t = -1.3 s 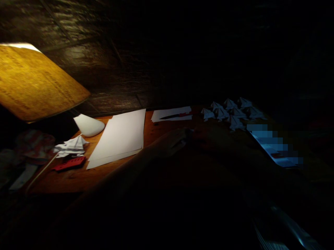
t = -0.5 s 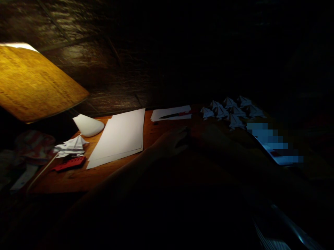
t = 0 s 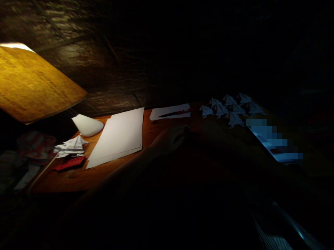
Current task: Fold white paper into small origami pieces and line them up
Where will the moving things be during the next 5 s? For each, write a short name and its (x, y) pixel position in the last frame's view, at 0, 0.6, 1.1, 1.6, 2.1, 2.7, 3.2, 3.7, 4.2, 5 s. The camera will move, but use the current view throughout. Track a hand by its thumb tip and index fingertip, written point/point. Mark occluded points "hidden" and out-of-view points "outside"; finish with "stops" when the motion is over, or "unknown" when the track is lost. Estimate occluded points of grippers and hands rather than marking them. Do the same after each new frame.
small white folded origami piece: (185, 134) (185, 135) (185, 133) (185, 133) (184, 134) (184, 126) (186, 133) (182, 136) (183, 138) (184, 134)
left hand: (183, 138)/(187, 136) (184, 135)/(184, 138) (183, 134)/(184, 136) (183, 134)/(184, 131) (182, 134)/(184, 134) (183, 127)/(181, 128) (185, 127)/(179, 128) (181, 138)/(183, 137) (180, 146)/(186, 143) (182, 142)/(182, 143)
right hand: (192, 135)/(190, 135) (191, 132)/(189, 134) (191, 133)/(190, 133) (193, 133)/(192, 131) (191, 134)/(192, 132) (186, 128)/(187, 126) (185, 124)/(189, 125) (189, 134)/(189, 135) (189, 142)/(190, 142) (191, 140)/(190, 140)

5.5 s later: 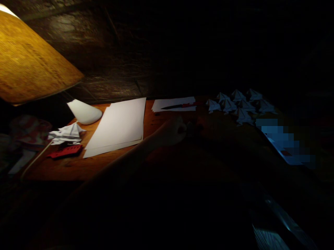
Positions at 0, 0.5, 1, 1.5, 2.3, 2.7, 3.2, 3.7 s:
right hand: (193, 135)/(197, 136) (195, 135)/(198, 136) (195, 134)/(198, 135) (199, 130)/(200, 131) (196, 133)/(197, 129) (197, 130)/(199, 131) (196, 130)/(199, 130) unknown

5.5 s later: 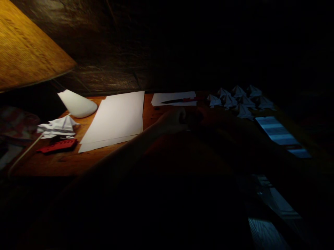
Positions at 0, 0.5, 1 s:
left hand: (186, 127)/(182, 119) (184, 124)/(189, 125) (181, 128)/(188, 131)

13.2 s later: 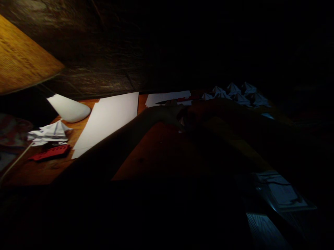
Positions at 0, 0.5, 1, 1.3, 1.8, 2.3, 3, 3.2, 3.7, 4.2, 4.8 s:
small white folded origami piece: (183, 124) (185, 125) (184, 127) (184, 126) (186, 124) (185, 126) (178, 106) (179, 114) (179, 114) (179, 113) (177, 112)
left hand: (182, 132)/(186, 111) (179, 131)/(186, 112) (179, 133)/(185, 110) (180, 134)/(182, 111) (179, 128)/(183, 110) (187, 135)/(187, 128) (179, 110)/(179, 108) (182, 111)/(179, 110) (181, 113)/(176, 108) (179, 104)/(175, 105) (181, 105)/(178, 111)
right hand: (183, 108)/(184, 108) (181, 110)/(181, 107) (191, 126)/(192, 120) (194, 129)/(189, 121) (195, 127)/(190, 118) (194, 122)/(190, 119) (184, 108)/(185, 106) (181, 111)/(185, 109) (182, 109)/(181, 106) (183, 107)/(184, 108) (187, 111)/(182, 108)

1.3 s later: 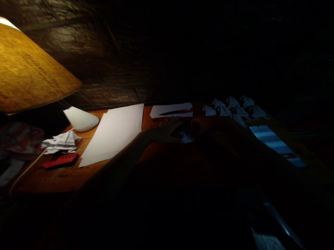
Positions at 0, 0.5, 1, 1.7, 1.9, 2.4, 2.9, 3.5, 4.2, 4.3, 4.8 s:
small white folded origami piece: (186, 136) (188, 134) (187, 136) (181, 118) (181, 125) (181, 125) (181, 124) (180, 123) (179, 123) (179, 124) (182, 120)
left hand: (182, 144)/(184, 122) (181, 137)/(185, 121) (189, 145)/(189, 138) (181, 121)/(181, 119) (184, 122)/(181, 121) (184, 124)/(178, 120) (181, 116)/(177, 117) (184, 117)/(180, 122) (183, 118)/(181, 122) (183, 118)/(180, 123) (184, 119)/(181, 118)
right hand: (196, 139)/(190, 131) (197, 137)/(192, 127) (196, 132)/(191, 129) (186, 120)/(187, 117) (184, 123)/(187, 121) (184, 121)/(183, 117) (185, 119)/(186, 119) (189, 122)/(184, 119) (185, 120)/(182, 120) (185, 121)/(183, 121) (185, 120)/(185, 116)

